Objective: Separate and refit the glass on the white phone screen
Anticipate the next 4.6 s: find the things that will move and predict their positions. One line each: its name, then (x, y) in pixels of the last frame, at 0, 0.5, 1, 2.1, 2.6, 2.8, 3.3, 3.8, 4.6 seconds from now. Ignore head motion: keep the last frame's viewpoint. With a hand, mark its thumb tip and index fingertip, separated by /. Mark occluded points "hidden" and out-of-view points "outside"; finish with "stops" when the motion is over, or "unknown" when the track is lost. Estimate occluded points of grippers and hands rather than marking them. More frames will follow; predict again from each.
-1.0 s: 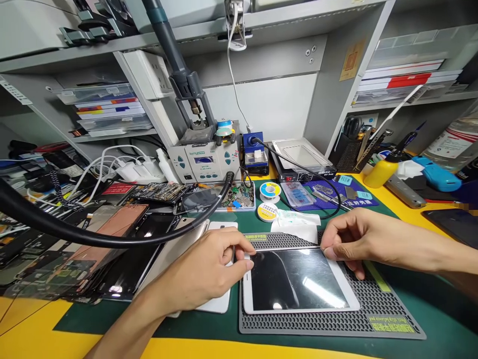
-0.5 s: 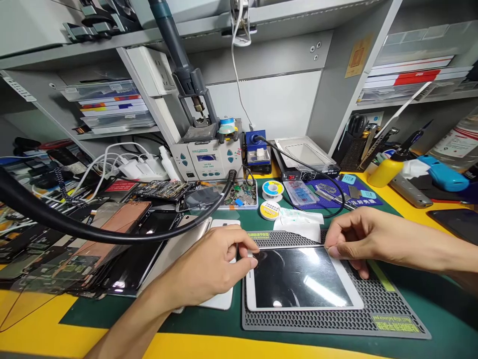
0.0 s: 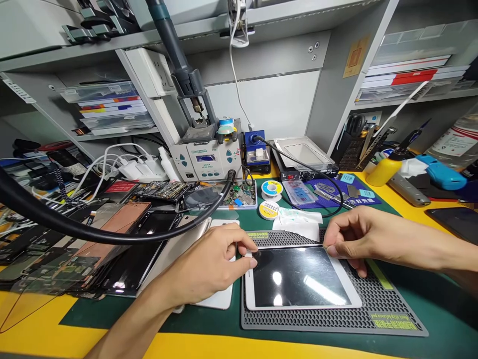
white phone screen: (300, 277) (297, 278) (293, 278) (293, 279) (295, 282) (289, 279) (284, 282) (291, 279) (290, 278)
left hand: (258, 259)/(256, 258) (255, 256)/(254, 253) (255, 254)/(248, 256) (253, 253)/(249, 258) (253, 276)/(260, 253) (246, 316)/(260, 245) (244, 302)/(256, 240) (242, 311)/(258, 242) (237, 313)/(255, 240)
right hand: (326, 255)/(336, 257) (333, 256)/(337, 256) (335, 255)/(335, 254) (331, 252)/(347, 250) (368, 278)/(344, 252) (332, 344)/(330, 276) (275, 310)/(279, 258) (257, 309)/(269, 253) (255, 292)/(250, 258)

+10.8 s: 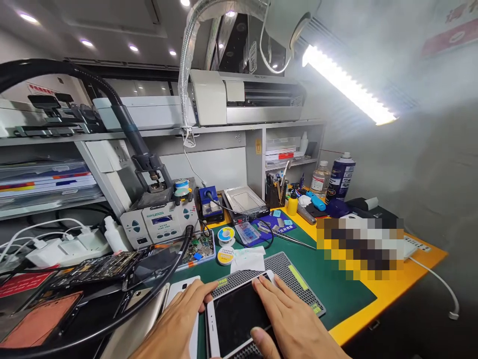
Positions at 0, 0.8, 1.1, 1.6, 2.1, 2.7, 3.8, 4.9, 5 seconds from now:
white phone screen: (242, 313) (245, 311) (244, 314) (246, 312) (246, 313) (248, 314) (248, 293) (215, 277) (215, 276)
white cleaning cloth: (248, 259) (248, 259) (248, 259) (248, 259) (248, 259) (248, 259) hidden (241, 252) (238, 266)
left hand: outside/(214, 287) (205, 354)/(214, 286) (203, 354)/(215, 287) (202, 348)/(212, 285) (209, 353)/(217, 286) outside/(217, 285) unknown
right hand: (259, 328)/(254, 284) (285, 354)/(272, 310) (267, 350)/(265, 286) outside/(280, 317) (285, 353)/(275, 295) outside/(238, 342) (248, 285)/(256, 271) (239, 233)/(243, 236) (230, 254)/(234, 251)

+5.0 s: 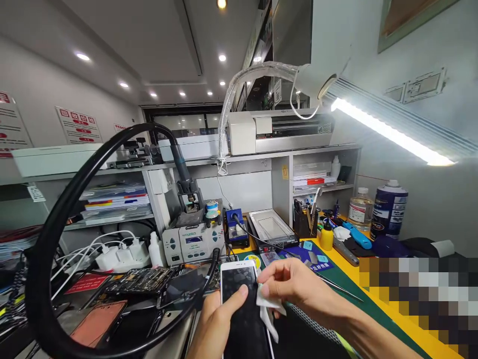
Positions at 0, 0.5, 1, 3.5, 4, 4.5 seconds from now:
white phone screen: (243, 312) (245, 317) (241, 312) hidden hidden (252, 321)
white cleaning cloth: (268, 306) (263, 321) (268, 329) (294, 316) (285, 329) (278, 305)
right hand: (261, 290)/(263, 287) (252, 294)/(270, 302) (253, 302)/(276, 316) (272, 289)/(303, 298) (254, 305)/(288, 304) (264, 281)/(292, 294)

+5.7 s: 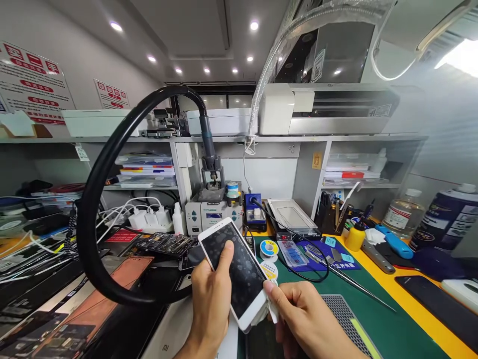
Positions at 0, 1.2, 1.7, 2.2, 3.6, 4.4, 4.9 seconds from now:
white phone screen: (235, 273) (270, 302) (304, 339) hidden (250, 292) (257, 288) (263, 303)
white cleaning cloth: (265, 309) (291, 265) (328, 325) (325, 310) (268, 323) (238, 335) (260, 269)
left hand: (233, 243)/(232, 253) (277, 274)/(278, 277) (303, 353)/(289, 340) unknown
right hand: (259, 283)/(279, 329) (284, 269)/(308, 290) (290, 302)/(325, 308) (296, 298)/(328, 304) (261, 336)/outside (252, 353)/(276, 358) (250, 258)/(262, 292)

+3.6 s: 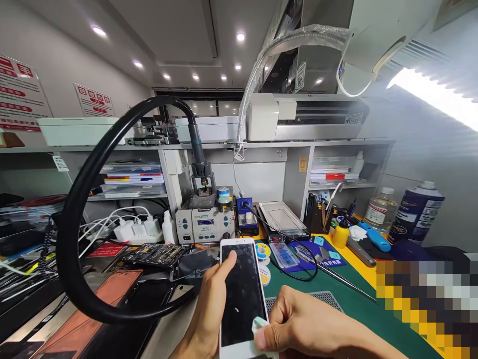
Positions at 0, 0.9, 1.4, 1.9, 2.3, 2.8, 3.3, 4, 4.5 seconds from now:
white phone screen: (242, 297) (248, 293) (255, 307) (256, 305) (238, 287) (236, 289) (240, 292) (238, 287) (238, 284)
white cleaning cloth: (260, 325) (231, 341) (251, 272) (265, 265) (318, 300) (324, 321) stops
clear protective film: hidden hidden hidden hidden (238, 289) (236, 292) (240, 291) (295, 219) (322, 210)
left hand: (241, 253)/(249, 256) (233, 247)/(263, 259) (241, 250)/(273, 260) (242, 251)/(275, 279) (231, 246)/(250, 249) (227, 248)/(251, 253) (231, 247)/(253, 247) (229, 250)/(245, 249) (228, 250)/(244, 247)
right hand: (254, 340)/outside (246, 358)/(268, 358) (241, 263)/(253, 296) (258, 248)/(266, 275) (310, 296)/(334, 314) (244, 344)/(239, 318) (249, 321)/(244, 321) (339, 228)/(333, 230) (326, 207)/(326, 209)

